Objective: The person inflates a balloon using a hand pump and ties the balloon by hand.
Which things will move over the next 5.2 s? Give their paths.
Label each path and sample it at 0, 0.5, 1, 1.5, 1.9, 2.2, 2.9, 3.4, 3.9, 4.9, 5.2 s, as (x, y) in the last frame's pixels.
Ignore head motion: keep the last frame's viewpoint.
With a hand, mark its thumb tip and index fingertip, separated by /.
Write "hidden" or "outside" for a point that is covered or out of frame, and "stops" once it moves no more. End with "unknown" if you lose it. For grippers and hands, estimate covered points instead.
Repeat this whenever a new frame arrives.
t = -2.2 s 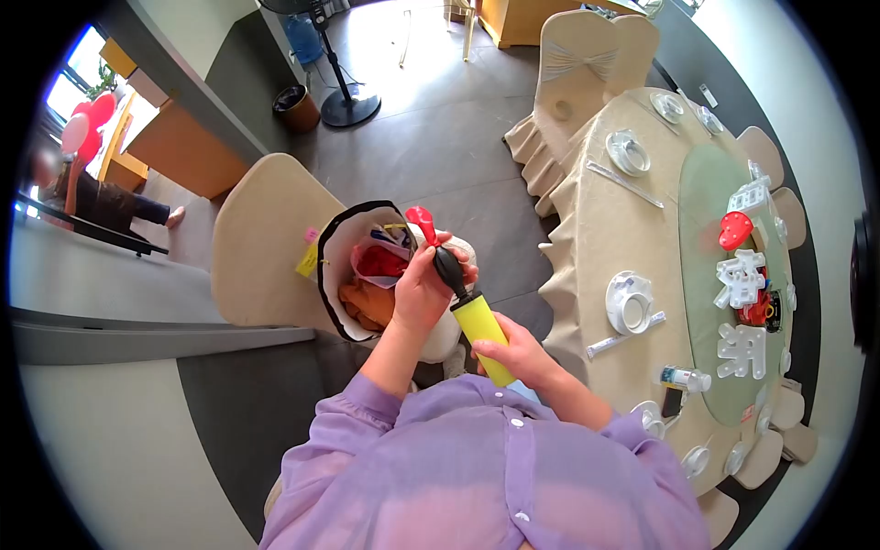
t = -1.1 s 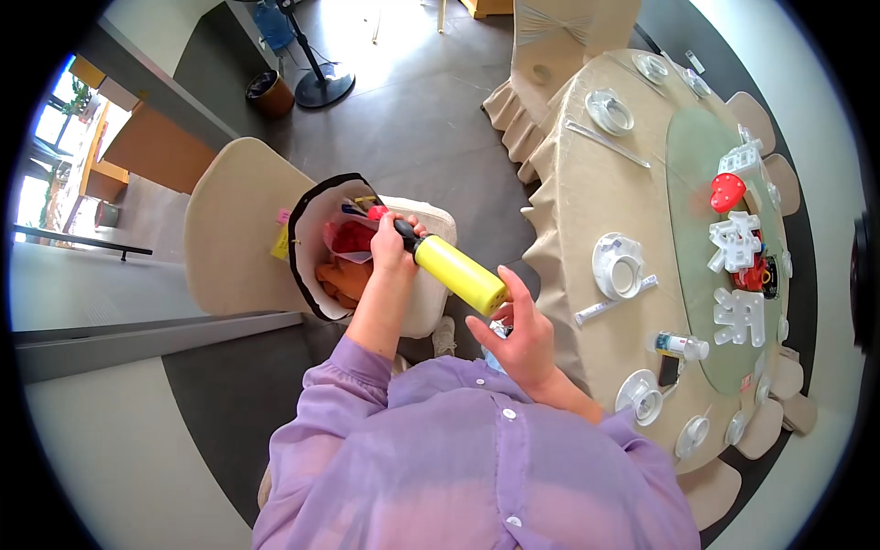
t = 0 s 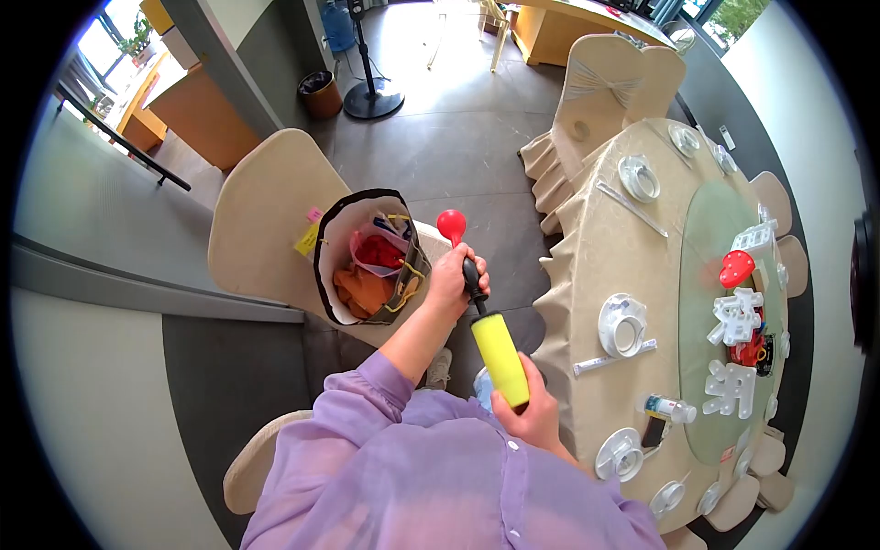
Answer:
yellow and black hand pump: (494, 338) (479, 350) (504, 353) (496, 349) (500, 339) (511, 351) (498, 358) (511, 367) (519, 366) (500, 391) (489, 385)
red balloon: (451, 223) (477, 240) (527, 237) (506, 189) (533, 171) (550, 218) (516, 213) (550, 215) (539, 210) (535, 268) (507, 259)
left hand: (463, 246)/(470, 257) (481, 272)/(486, 286) (525, 271)/(527, 285) (511, 226)/(514, 241) (526, 212)/(525, 228) (530, 261)/(532, 277) (514, 261)/(519, 278) (537, 269)/(550, 284) (533, 265)/(539, 284) (521, 306)/(535, 318) (486, 300)/(513, 311)
right hand: (497, 395)/(525, 356) (464, 396)/(478, 373) (479, 398)/(486, 382) (477, 401)/(484, 379) (475, 400)/(480, 374) (483, 403)/(488, 381) (478, 412)/(482, 389) (484, 417)/(490, 392) (493, 418)/(500, 390) (539, 303)/(519, 300) (515, 290)/(496, 291)

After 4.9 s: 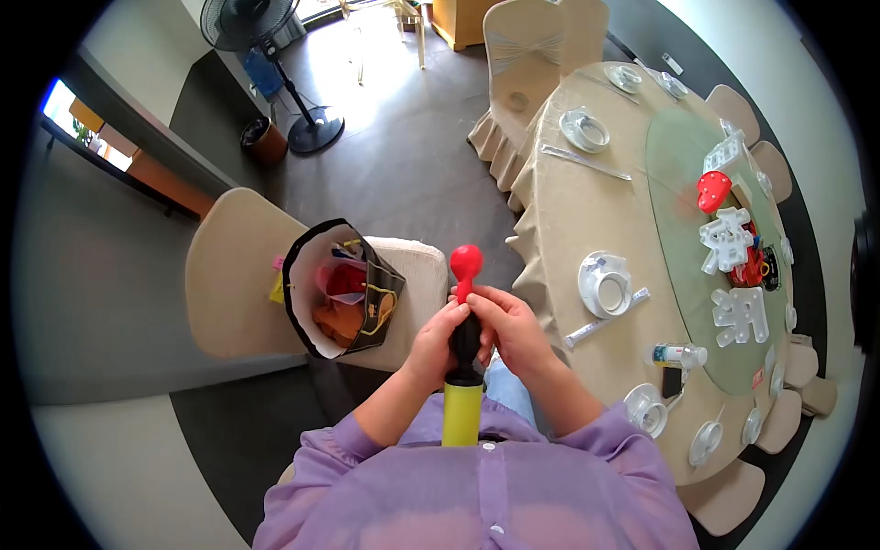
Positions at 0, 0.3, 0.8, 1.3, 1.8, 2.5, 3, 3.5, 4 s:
yellow and black hand pump: (463, 393) (449, 390) (427, 394) (421, 397) (423, 397) (415, 378) (414, 314) (417, 334) (451, 348)
red balloon: (466, 261) (433, 262) (405, 262) (391, 263) (391, 270) (359, 274) (334, 190) (350, 193) (371, 187)
left hand: (462, 304)/(481, 311) (424, 307)/(456, 310) (405, 291)/(435, 293) (386, 287)/(429, 297) (397, 304)/(431, 307) (375, 296)/(385, 306) (359, 213)/(369, 222) (374, 231)/(384, 243) (401, 239)/(415, 254)
right hand: (479, 296)/(461, 297) (448, 291)/(433, 296) (426, 302)/(402, 317) (424, 310)/(396, 329) (421, 313)/(396, 333) (466, 398)/(457, 385) (429, 372)/(432, 369) (431, 393)/(427, 383) (467, 407)/(453, 393)

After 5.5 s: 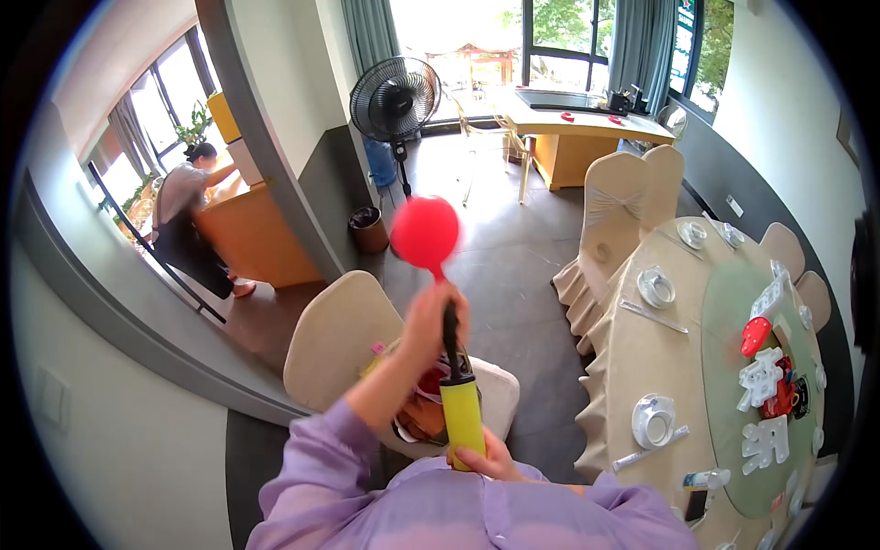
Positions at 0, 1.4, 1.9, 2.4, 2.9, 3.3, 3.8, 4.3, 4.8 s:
yellow and black hand pump: (459, 399) (445, 426) (443, 439) (461, 430) (450, 439) (389, 443) (382, 448) (397, 439) (427, 434)
red balloon: (425, 231) (391, 193) (374, 255) (444, 253) (409, 267) (259, 236) (268, 229) (318, 280) (379, 271)
left hand: (447, 287)/(453, 302) (405, 267)/(414, 277) (416, 292)/(424, 306) (450, 315)/(457, 330) (431, 342)/(440, 357) (314, 289)/(329, 304) (303, 299)/(316, 313) (352, 336)/(364, 348) (400, 343)/(410, 356)
right hand: (458, 453)/(453, 434) (456, 482)/(444, 465) (456, 494)/(444, 475) (467, 487)/(456, 466) (461, 485)/(450, 464) (420, 492)/(402, 472) (416, 496)/(402, 476) (420, 491)/(407, 471) (440, 486)/(428, 467)

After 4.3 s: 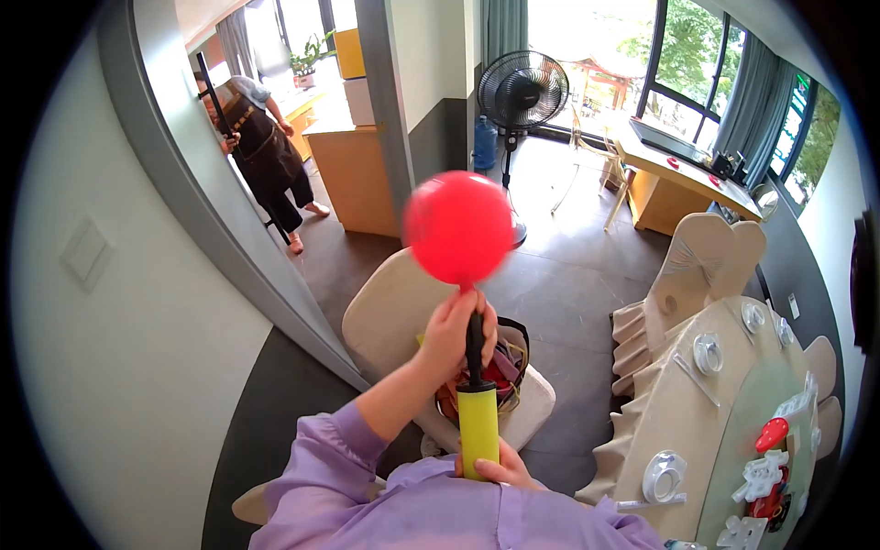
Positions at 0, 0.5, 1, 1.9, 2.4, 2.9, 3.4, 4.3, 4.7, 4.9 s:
yellow and black hand pump: (477, 407) (505, 411) (526, 422) (510, 435) (505, 432) (517, 421) (531, 426) (545, 421) stops
red balloon: (459, 228) (518, 241) (550, 254) (568, 189) (526, 217) (573, 275) (586, 279) (523, 214) (572, 239) (549, 235)
left hand: (473, 293)/(481, 308) (513, 315)/(517, 331) (551, 327)/(551, 343) (521, 251)/(525, 269) (519, 278)/(522, 296) (534, 319)/(538, 334) (557, 332)/(560, 347) (565, 275)/(565, 287) (570, 303)/(571, 314) (570, 309)/(571, 319)
right hand: (474, 465)/(464, 442) (495, 465)/(486, 444) (504, 479)/(497, 451) (498, 490)/(488, 466) (494, 488)/(483, 463) (508, 474)/(495, 456) (512, 477)/(505, 456) (531, 476)/(521, 454) stops

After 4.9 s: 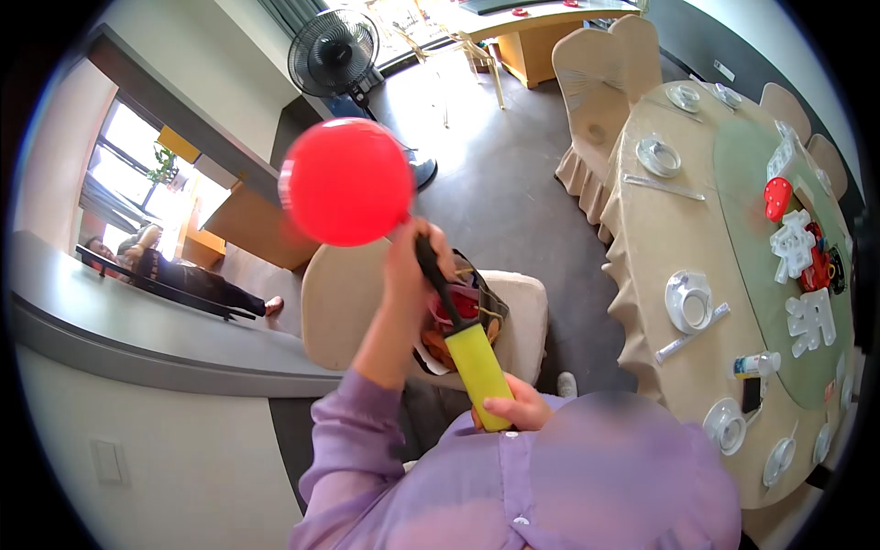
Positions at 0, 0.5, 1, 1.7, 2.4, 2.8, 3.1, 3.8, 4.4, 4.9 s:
yellow and black hand pump: (467, 346) (453, 349) (449, 355) (461, 356) (472, 348) (471, 345) (468, 348) (523, 338) (558, 339) (567, 341)
red balloon: (346, 181) (311, 189) (300, 174) (344, 207) (485, 201) (373, 160) (427, 166) (492, 163) (572, 113) (623, 197)
left hand: (422, 226)/(430, 234) (380, 217)/(390, 225) (368, 208)/(379, 217) (415, 241)/(426, 250) (440, 252)/(450, 265) (428, 227)/(440, 234) (432, 252)/(444, 264) (505, 213)/(514, 228) (576, 188)/(582, 205) (582, 240)/(588, 256)
right hand: (484, 405)/(472, 391) (479, 407)/(463, 393) (476, 413)/(460, 398) (475, 409)/(463, 399) (487, 393)/(476, 389) (488, 395)/(475, 387) (485, 393)/(476, 386) (520, 392)/(512, 376) (541, 394)/(532, 377) (553, 387)/(542, 383)

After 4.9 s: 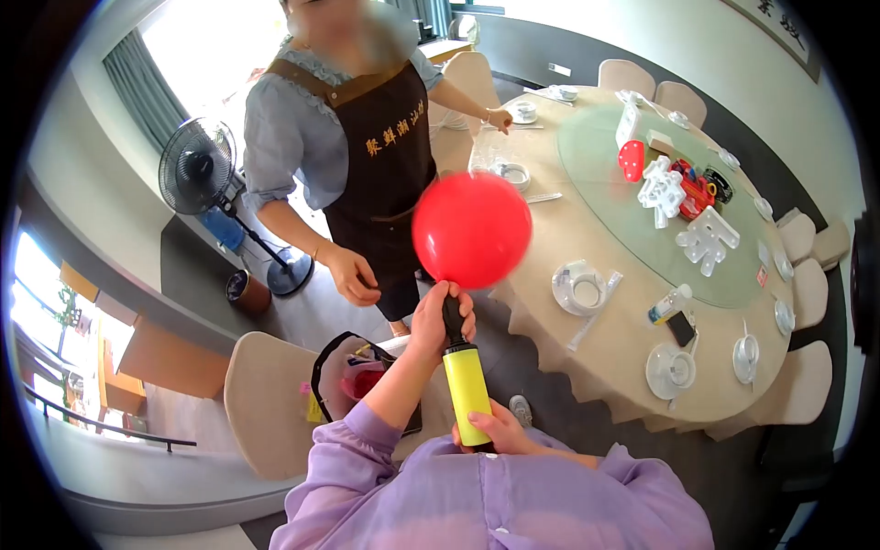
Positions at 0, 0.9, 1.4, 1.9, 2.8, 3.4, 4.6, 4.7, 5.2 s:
yellow and black hand pump: (463, 371) (460, 372) (463, 357) (462, 365) (444, 378) (442, 365) (469, 348) (471, 341) (395, 192)
red balloon: (472, 230) (436, 219) (425, 166) (510, 110) stops
left hand: (443, 282)/(453, 293) (438, 278)/(456, 290) (436, 249)/(455, 265) (449, 256)/(465, 267) (361, 386)/(367, 384) (395, 385)/(386, 378) (381, 376)/(386, 374) (378, 376)/(383, 374) (370, 360)/(380, 362)
right hand: (469, 414)/(459, 414) (468, 415)/(458, 410) (467, 407)/(457, 394) (465, 415)/(454, 390) (444, 368)/(445, 357) (454, 377)/(467, 357) (477, 318)/(469, 298) (469, 311)/(467, 291) (420, 302)/(418, 282)

